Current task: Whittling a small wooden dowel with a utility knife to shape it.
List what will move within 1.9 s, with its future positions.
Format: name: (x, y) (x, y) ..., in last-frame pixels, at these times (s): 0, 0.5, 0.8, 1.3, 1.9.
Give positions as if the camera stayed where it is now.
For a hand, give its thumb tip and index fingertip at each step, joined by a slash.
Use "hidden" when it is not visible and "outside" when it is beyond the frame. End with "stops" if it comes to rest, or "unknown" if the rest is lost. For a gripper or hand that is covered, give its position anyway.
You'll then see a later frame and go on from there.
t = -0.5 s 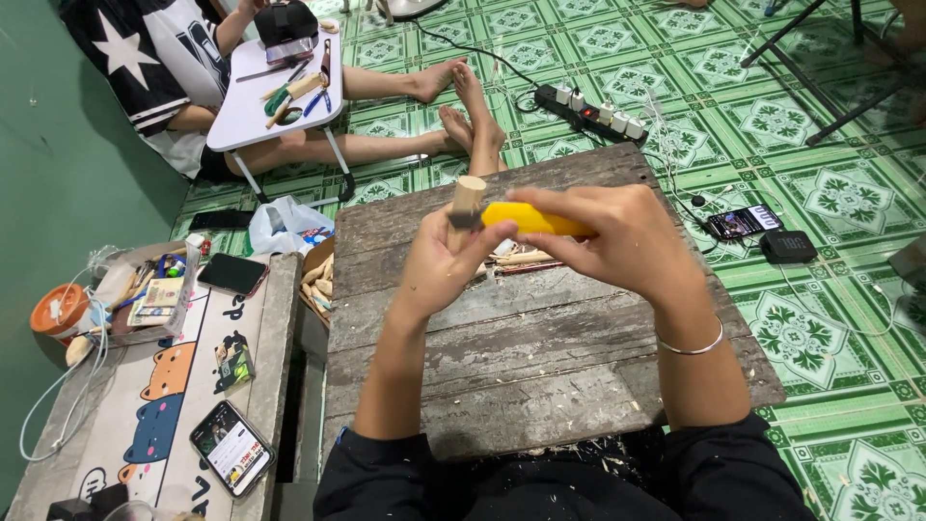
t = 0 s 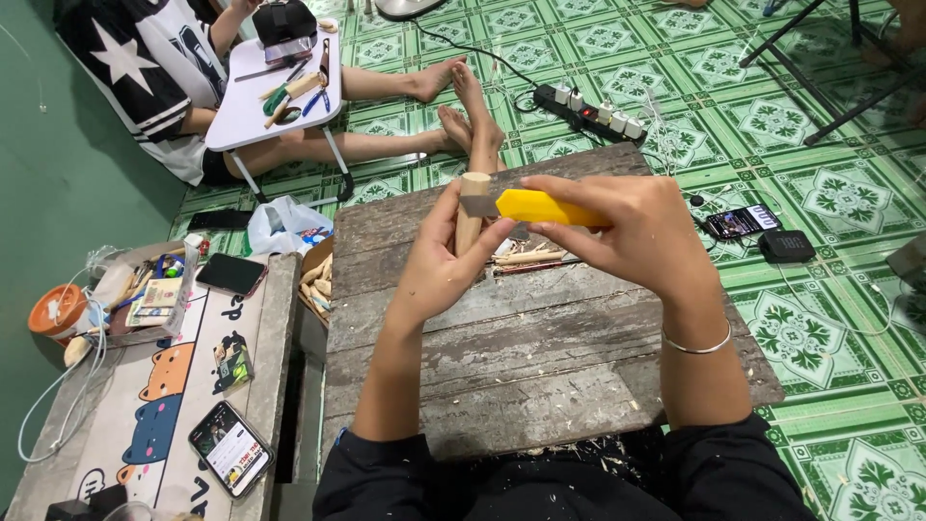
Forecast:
yellow utility knife: (535, 207) (535, 206) (519, 199) (509, 227) (508, 226)
left hand: (512, 218)/(497, 200) (521, 225)/(500, 219) (510, 209)/(491, 219) (515, 243)/(503, 202) (513, 239)/(502, 211)
right hand: (535, 224)/(528, 185) (538, 225)/(527, 186) (524, 221)/(515, 176) (520, 245)/(505, 208) (518, 245)/(506, 207)

